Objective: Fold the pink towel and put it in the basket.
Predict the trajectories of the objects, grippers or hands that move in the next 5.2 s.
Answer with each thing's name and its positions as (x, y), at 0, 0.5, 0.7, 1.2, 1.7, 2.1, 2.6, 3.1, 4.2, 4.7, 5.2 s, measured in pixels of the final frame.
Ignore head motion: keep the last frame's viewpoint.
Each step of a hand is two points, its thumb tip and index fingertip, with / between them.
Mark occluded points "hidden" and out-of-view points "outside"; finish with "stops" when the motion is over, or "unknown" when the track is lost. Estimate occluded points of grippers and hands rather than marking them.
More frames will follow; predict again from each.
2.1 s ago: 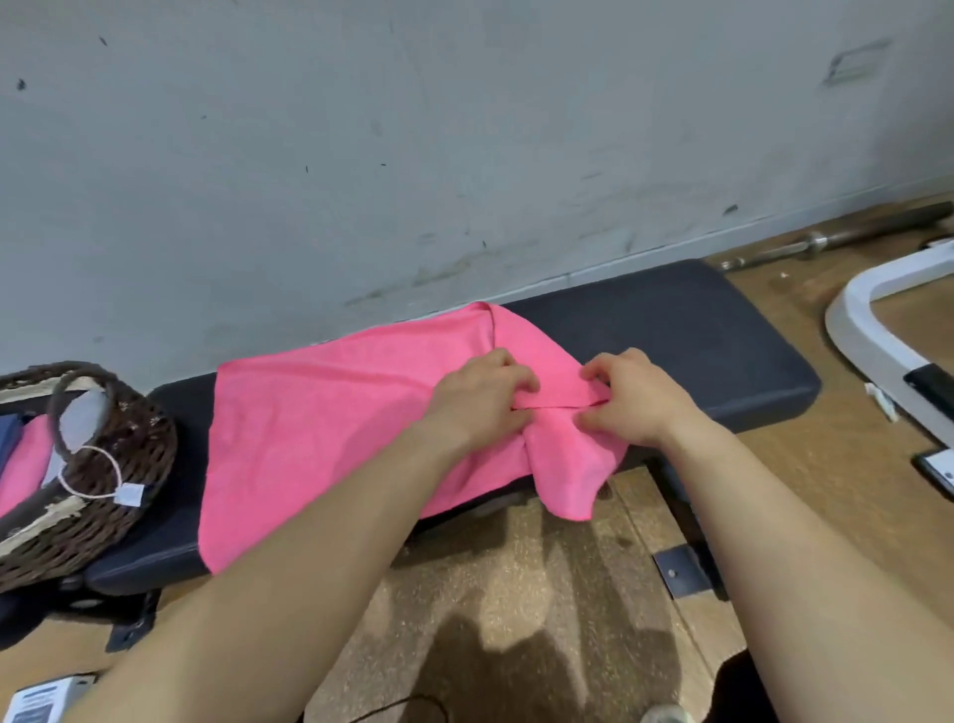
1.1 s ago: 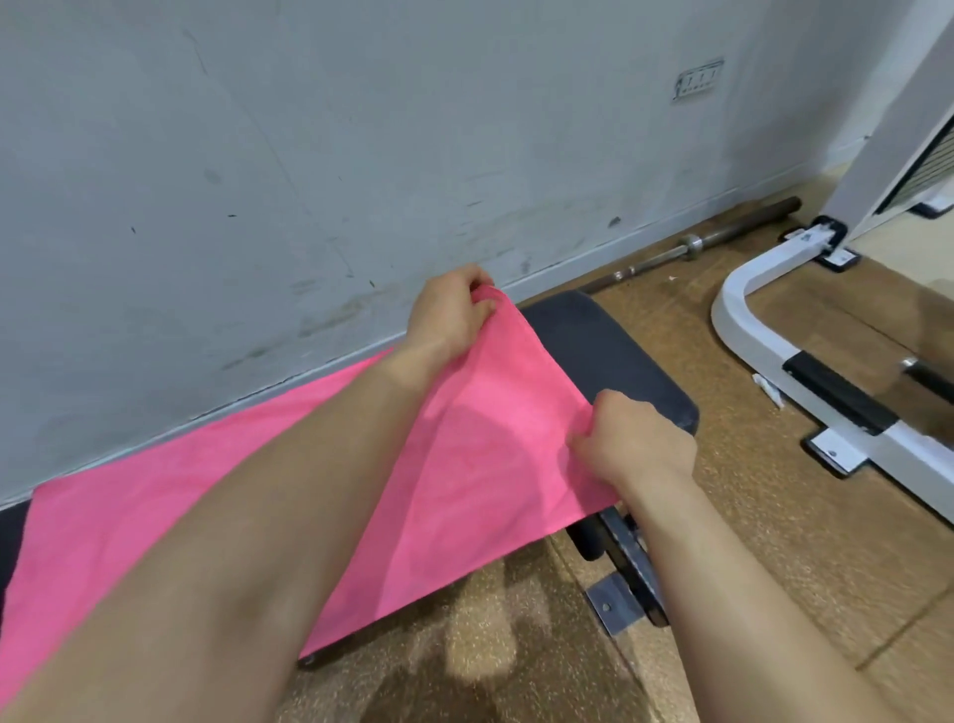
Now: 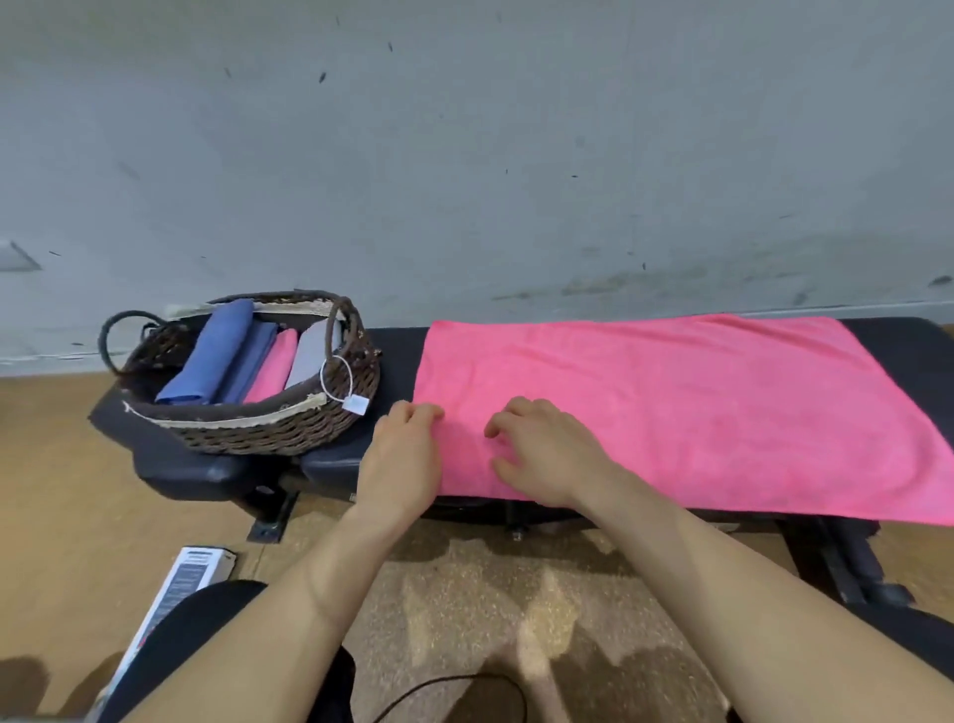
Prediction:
pink towel: (678, 414) (641, 414) (637, 416) (646, 413) (672, 407) (698, 409) (725, 405) (789, 414) (792, 442) (779, 454) (642, 450)
left hand: (425, 441)/(437, 413) (422, 441)/(412, 448) (431, 437)/(425, 435) (445, 423)/(451, 418) (449, 325)/(437, 318) (479, 322)/(487, 322) (565, 253)/(585, 251) (810, 237)/(808, 231) (855, 363)/(833, 341) (702, 402)/(715, 393) (522, 410)/(507, 406)
right hand: (497, 458)/(490, 429) (458, 487)/(450, 449) (427, 494)/(443, 442) (460, 442)/(457, 433) (532, 433)/(530, 431) (564, 440)/(565, 431) (768, 387)/(766, 387) outside (860, 350)/(845, 333) (803, 381)/(806, 377) (776, 369)/(778, 372)

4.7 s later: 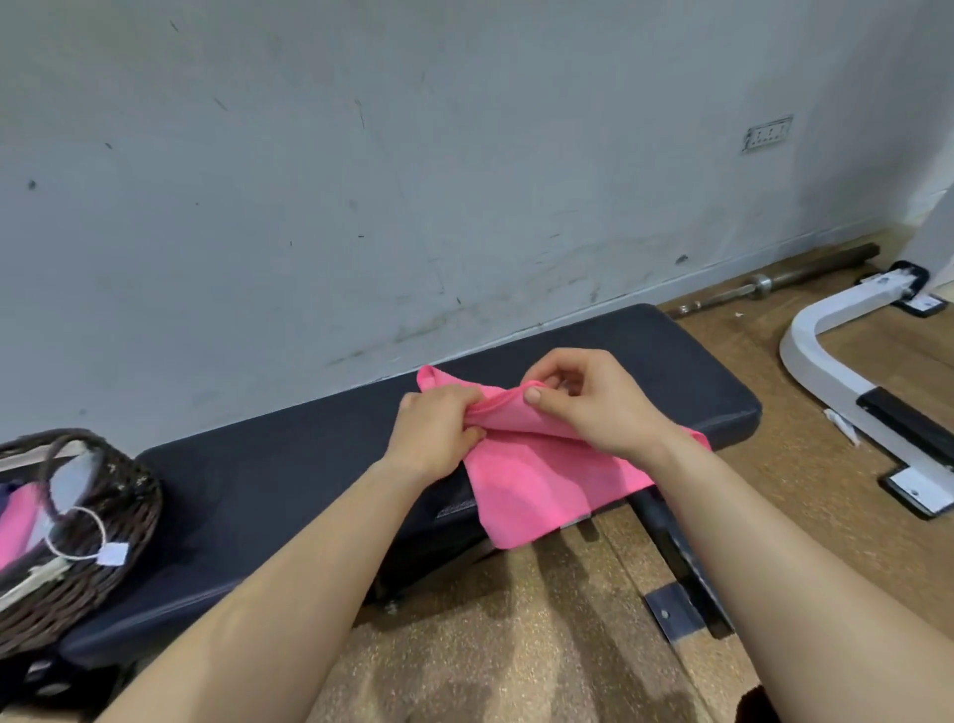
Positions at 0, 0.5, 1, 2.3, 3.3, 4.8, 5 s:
pink towel: (537, 462) (399, 509) (338, 555) (364, 452) (367, 473) (374, 496) (368, 498)
left hand: (479, 430)/(486, 420) (283, 506)/(267, 506) (170, 486)/(167, 517) (242, 429)/(249, 425) (272, 547)/(265, 549) (289, 504)/(248, 504) (282, 499)/(259, 502)
right hand: (526, 396)/(524, 393) (482, 400)/(480, 403) (456, 407)/(460, 418) (448, 366)/(444, 364) (498, 478)/(486, 485) (390, 514)/(378, 480) (393, 524)/(376, 493)

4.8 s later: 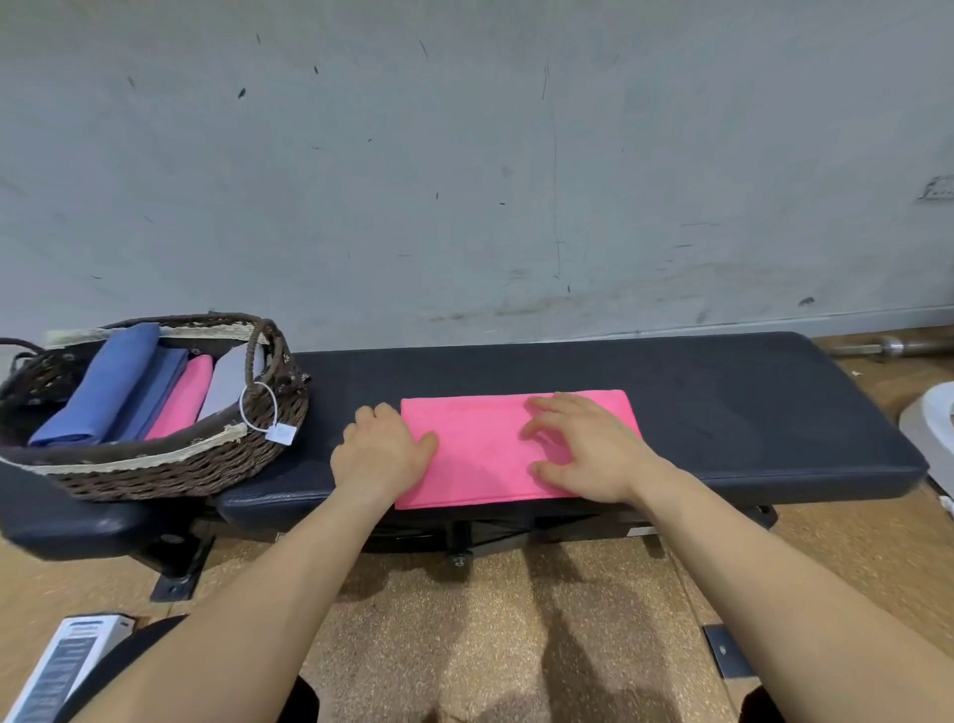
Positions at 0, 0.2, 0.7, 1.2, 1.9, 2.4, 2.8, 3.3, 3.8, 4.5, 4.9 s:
pink towel: (510, 447) (505, 447) (467, 436) (530, 453) (522, 443) (524, 446) (515, 442) (497, 437) (497, 426) (498, 447) (481, 447)
left hand: (429, 433)/(388, 423) (424, 427)/(402, 424) (446, 352)/(433, 334) (569, 421)/(576, 399) (513, 431)/(503, 389) (492, 428)/(451, 406) (492, 428)/(487, 400) (456, 395)/(450, 391) (452, 413)/(462, 395) (457, 468)/(468, 458) (457, 459)/(465, 453)
right hand: (531, 468)/(518, 433) (530, 478)/(514, 445) (466, 455)/(460, 437) (583, 470)/(582, 442) (524, 440)/(545, 391) (535, 420)/(544, 374) (520, 425)/(518, 372) (536, 412)/(536, 410) (550, 418)/(545, 398) (528, 398)/(519, 399) (497, 429)/(492, 402)

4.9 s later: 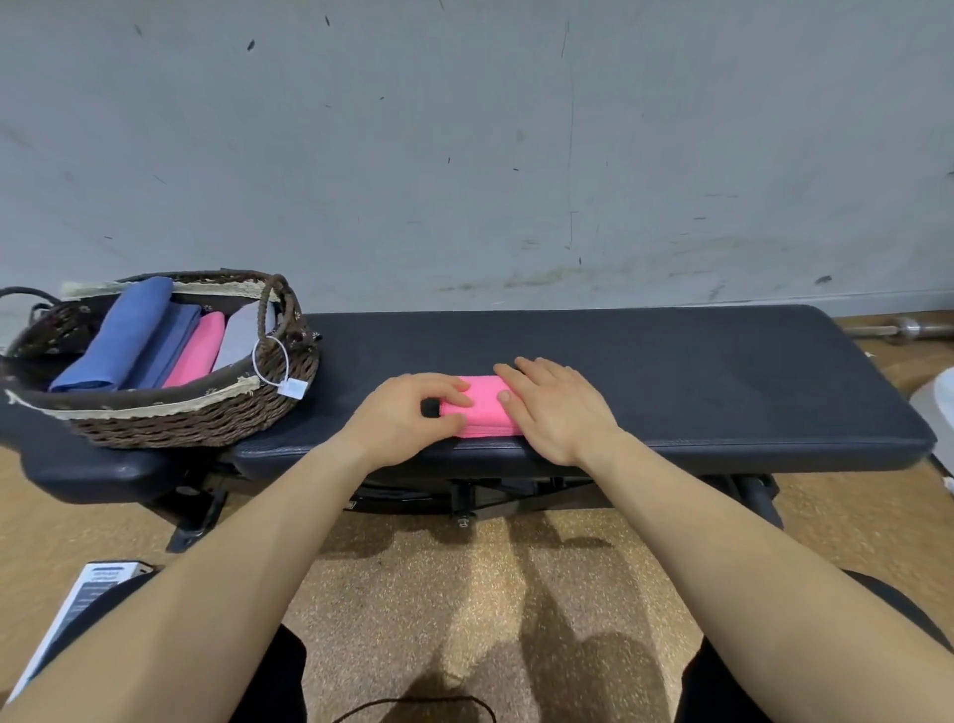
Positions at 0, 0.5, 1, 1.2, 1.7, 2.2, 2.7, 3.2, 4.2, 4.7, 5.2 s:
pink towel: (489, 407) (497, 409) (504, 415) (500, 417) (500, 419) (515, 415) (531, 411) (447, 405) (201, 329) (178, 344) (177, 348)
left hand: (465, 418)/(472, 412) (486, 358)/(477, 362) (488, 362)/(479, 352) (490, 363)/(478, 341) (487, 362)/(471, 331) (520, 337)/(501, 331) (514, 356)/(504, 356) (437, 407)/(423, 396) (170, 340)/(153, 321) (131, 343)/(150, 297) (143, 348)/(163, 307)
right hand: (505, 391)/(500, 365) (508, 395)/(510, 364) (514, 350)/(515, 343) (513, 359)/(520, 339) (513, 359)/(520, 331) (541, 353)/(540, 336) (539, 373)/(532, 380) (458, 378)/(469, 350) (206, 297)/(186, 292) (158, 361)/(184, 316) (166, 364)/(200, 323)

